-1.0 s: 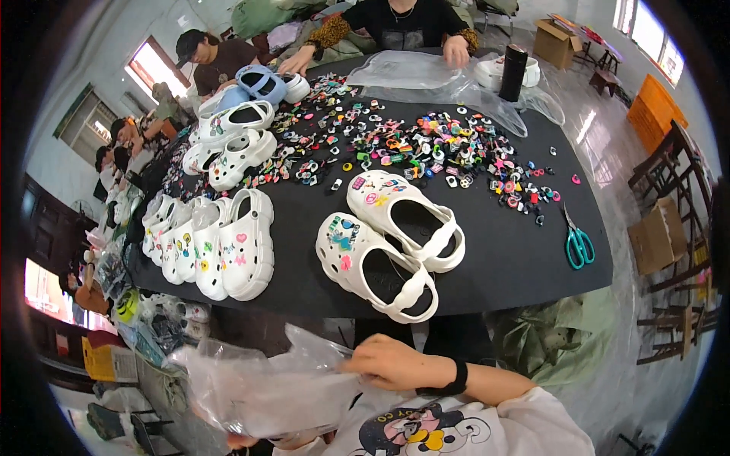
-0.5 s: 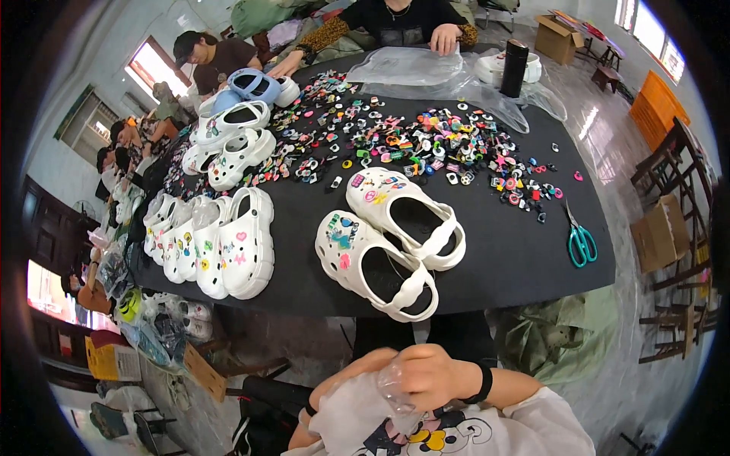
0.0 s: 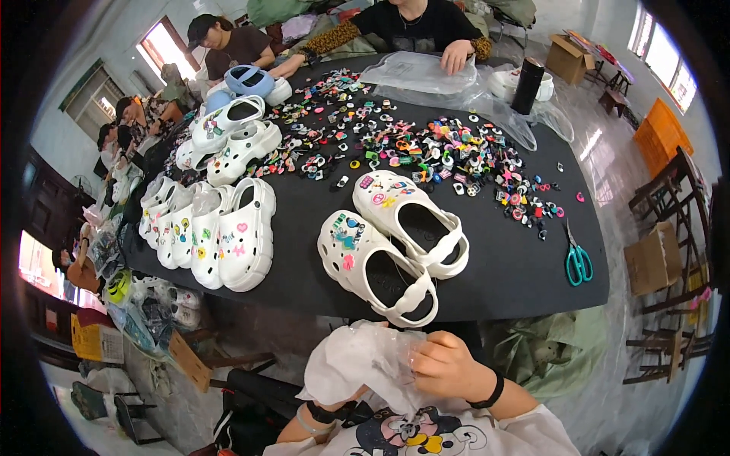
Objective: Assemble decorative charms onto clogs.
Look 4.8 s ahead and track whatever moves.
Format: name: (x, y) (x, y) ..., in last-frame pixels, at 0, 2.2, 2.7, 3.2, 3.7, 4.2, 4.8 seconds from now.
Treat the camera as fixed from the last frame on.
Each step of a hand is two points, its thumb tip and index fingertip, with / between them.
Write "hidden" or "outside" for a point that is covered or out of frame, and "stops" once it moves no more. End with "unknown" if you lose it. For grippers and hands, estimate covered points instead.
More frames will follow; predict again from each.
clear plastic bag: (363, 363) (422, 223) stops
teal-handled scissors: (576, 256) (576, 256) (575, 254) (557, 284) (436, 345) (426, 327) (544, 271)
thin plastic tag string: hidden (389, 274) (390, 286) (390, 289) (356, 311) (353, 313) hidden
left hand: (386, 378)/(381, 336) (413, 325)/(408, 290) (398, 309)/(396, 293) (383, 302)/(385, 299) (354, 317)/(350, 313) (359, 318)/(353, 316) (248, 388)/(243, 386)
right hand: (413, 379)/(416, 374) (437, 235)/(421, 213) (579, 266)/(587, 255) (556, 301)/(562, 276) (459, 360)/(415, 338) (434, 331)/(410, 323) (545, 279)/(556, 252)

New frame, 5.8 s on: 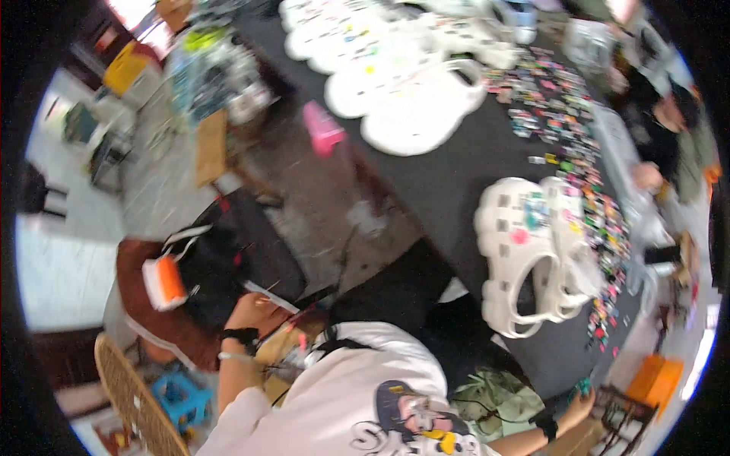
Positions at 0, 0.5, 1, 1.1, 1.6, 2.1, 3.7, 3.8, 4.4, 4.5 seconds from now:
clear plastic bag: (583, 274) (583, 274) (575, 266) (576, 264) (559, 190) (553, 252) stops
white clog with yellow star charm: (570, 245) (570, 245) (564, 253) (565, 251) (501, 226) (498, 220) (505, 277) stops
white clog with golf charms: (517, 253) (517, 253) (509, 264) (511, 262) (547, 266) (549, 265) (541, 310) stops
small blue charm: hidden hidden hidden hidden hidden (473, 210) (475, 277) (473, 276) hidden hidden
left hand: (284, 305)/(281, 300) (516, 260)/(540, 254) (538, 249)/(537, 248) (537, 248)/(538, 245) (546, 228)/(541, 210) (459, 234)/(464, 169) (473, 286)/(472, 272) (472, 284)/(471, 270) (481, 271)/(478, 269) (482, 272)/(479, 269)
right hand: (582, 398)/(594, 393) (547, 370)/(564, 364) (522, 385)/(538, 380) (520, 384)/(536, 378) (506, 368)/(526, 359) (525, 315)/(557, 303) (541, 343)/(560, 324) (540, 342)/(559, 324) (543, 353)/(571, 346) (543, 358)/(573, 355)

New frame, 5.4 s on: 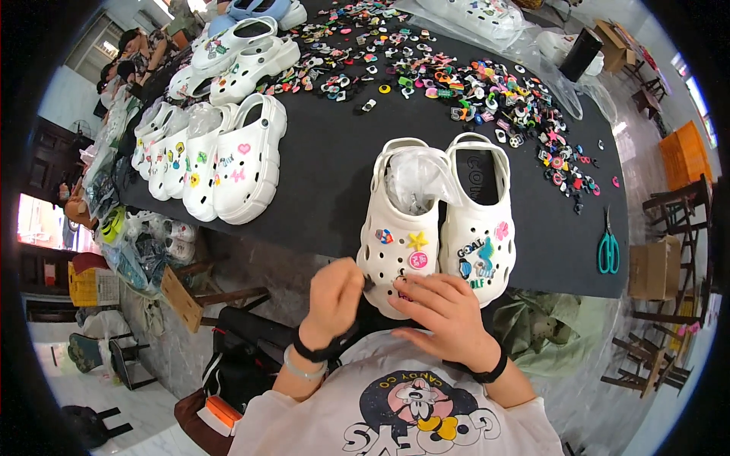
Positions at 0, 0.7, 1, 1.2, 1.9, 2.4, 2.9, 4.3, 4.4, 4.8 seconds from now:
left hand: (363, 276)/(357, 280) (407, 286)/(381, 289) (411, 283)/(382, 286) (407, 282)/(381, 286) (398, 279)/(382, 282) (396, 277)/(383, 279) (385, 275)/(374, 275) (407, 261)/(393, 264) (408, 262)/(394, 265) (426, 267)/(402, 267)
right hand: (404, 325)/(398, 299) (491, 314)/(497, 318) (487, 315)/(496, 320) (477, 317)/(489, 319) (404, 320)/(407, 299) (401, 315)/(411, 292) (401, 316)/(415, 287) (395, 316)/(413, 294) stops

